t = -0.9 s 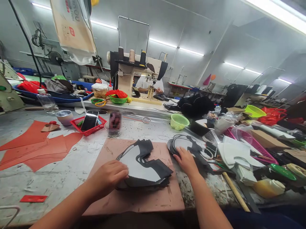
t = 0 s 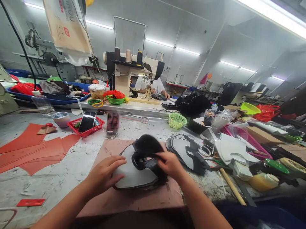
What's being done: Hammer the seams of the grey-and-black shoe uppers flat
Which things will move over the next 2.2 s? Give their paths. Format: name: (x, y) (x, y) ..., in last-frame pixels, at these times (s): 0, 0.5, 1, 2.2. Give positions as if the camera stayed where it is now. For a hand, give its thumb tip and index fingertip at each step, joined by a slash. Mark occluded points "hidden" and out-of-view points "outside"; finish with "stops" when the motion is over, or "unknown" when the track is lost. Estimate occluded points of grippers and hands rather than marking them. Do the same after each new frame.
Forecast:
grey-and-black shoe upper: (147, 149) (188, 139) (189, 152) hidden
grey-and-black shoe upper: hidden (134, 160) (135, 167) (192, 132)
left hand: (122, 174)/(127, 165) (116, 170)/(128, 169) (118, 173)/(129, 172) (127, 167)/(127, 168)
right hand: (158, 158)/(154, 156) (184, 147)/(182, 140) (147, 162)/(135, 158) (190, 144)/(187, 145)

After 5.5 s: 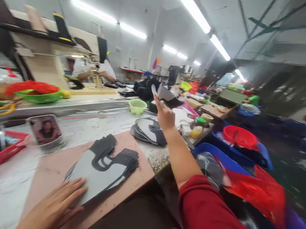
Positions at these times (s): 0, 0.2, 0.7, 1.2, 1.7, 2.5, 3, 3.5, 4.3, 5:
grey-and-black shoe upper: (164, 95) (145, 126) (148, 134) (148, 134) hidden hidden hidden hidden hidden hidden
grey-and-black shoe upper: (98, 173) (98, 173) (91, 179) (89, 176) (132, 114) (146, 134) (146, 134) (146, 134) hidden hidden
grey-and-black shoe upper: hidden hidden hidden hidden (98, 179) (91, 177) (91, 169) (164, 109) (151, 134) hidden
grey-and-black shoe upper: hidden hidden hidden hidden hidden hidden hidden (103, 175) (101, 165) (156, 118)
left hand: (79, 210)/(87, 192) (80, 210)/(86, 192) (67, 199)/(74, 194) (82, 201)/(75, 200) (80, 206)/(84, 195) (78, 203)/(87, 181) (74, 181)/(84, 174) (88, 203)/(99, 186) (95, 184)/(93, 184) (90, 206)/(99, 186)
right hand: (159, 110)/(153, 99) (147, 133)/(138, 125) (107, 168)/(94, 171) (104, 196)/(107, 183) (146, 119)/(145, 113) (105, 179)/(87, 189) (99, 176)/(100, 175) (157, 119)/(157, 111) (117, 165)/(109, 166) (163, 113)/(163, 106)

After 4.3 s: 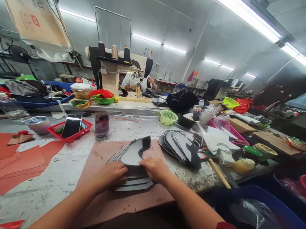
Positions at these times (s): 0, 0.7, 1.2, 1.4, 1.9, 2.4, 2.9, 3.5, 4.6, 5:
grey-and-black shoe upper: (134, 159) (194, 132) (189, 132) (183, 140) (184, 144) (184, 144) (184, 144) hidden hidden hidden
grey-and-black shoe upper: hidden (133, 171) (132, 163) (131, 162) (133, 166) (133, 160) (205, 122) (186, 145) hidden hidden
grey-and-black shoe upper: hidden hidden hidden hidden hidden hidden (132, 171) (130, 162) (185, 143) (187, 146)
left hand: (126, 173)/(125, 173) (119, 190)/(128, 177) (118, 176)/(132, 176) (117, 176)/(126, 179) (121, 185)/(123, 184) (123, 169)/(131, 169) (117, 185)/(128, 172) (122, 174)/(120, 180) (117, 174)/(123, 175) (120, 177)/(126, 177)
right hand: (145, 165)/(139, 163) (203, 127)/(203, 119) (183, 137)/(182, 138) (176, 144)/(174, 143) (178, 146)/(174, 145) (140, 166)/(134, 161) (193, 133)/(189, 128) (135, 174)/(130, 164) (179, 142)/(179, 138) (144, 165)/(138, 161)

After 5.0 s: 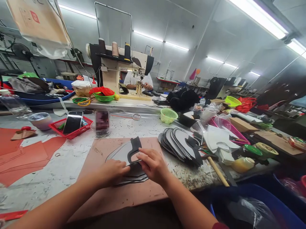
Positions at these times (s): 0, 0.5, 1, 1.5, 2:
grey-and-black shoe upper: (127, 158) (128, 153) (134, 145) (95, 122) (103, 113)
grey-and-black shoe upper: hidden (125, 174) (125, 174) (124, 154) (118, 166)
left hand: (119, 174)/(125, 174) (122, 169)/(125, 166) (121, 149)/(124, 148) (87, 123)/(89, 113) (94, 125)/(100, 118)
right hand: (142, 162)/(136, 158) (138, 180)/(137, 173) (144, 156)/(140, 156) (142, 165)/(134, 164) (141, 180)/(139, 174)

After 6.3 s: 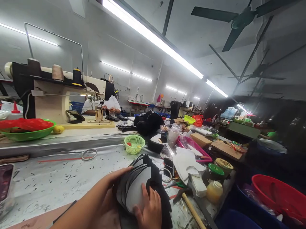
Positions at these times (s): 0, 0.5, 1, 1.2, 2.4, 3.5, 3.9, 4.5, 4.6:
stack of grey-and-black shoe uppers: (139, 190) (130, 187) outside outside outside outside outside outside outside
right hand: (135, 204)/(143, 183) outside/(135, 184) outside outside outside outside outside outside outside

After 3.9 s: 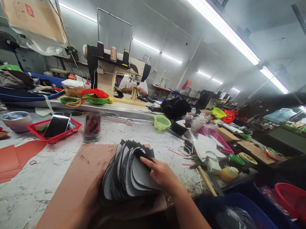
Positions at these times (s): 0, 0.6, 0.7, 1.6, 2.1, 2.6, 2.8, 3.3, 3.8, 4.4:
left hand: (109, 171)/(117, 165) (109, 171)/(116, 164) (109, 171)/(116, 164) (110, 171)/(119, 164) (110, 171)/(117, 164) (111, 170)/(119, 162) (112, 170)/(120, 162) (110, 171)/(117, 163) (110, 170)/(118, 161) (108, 167)/(111, 161)
right hand: (151, 170)/(139, 159) (143, 185)/(139, 162) (147, 180)/(142, 159) (142, 177)/(140, 160) (138, 178)/(138, 160) (146, 170)/(138, 158) (142, 183)/(140, 157) (152, 168)/(141, 156) (151, 169)/(141, 156) (153, 172)/(141, 165)

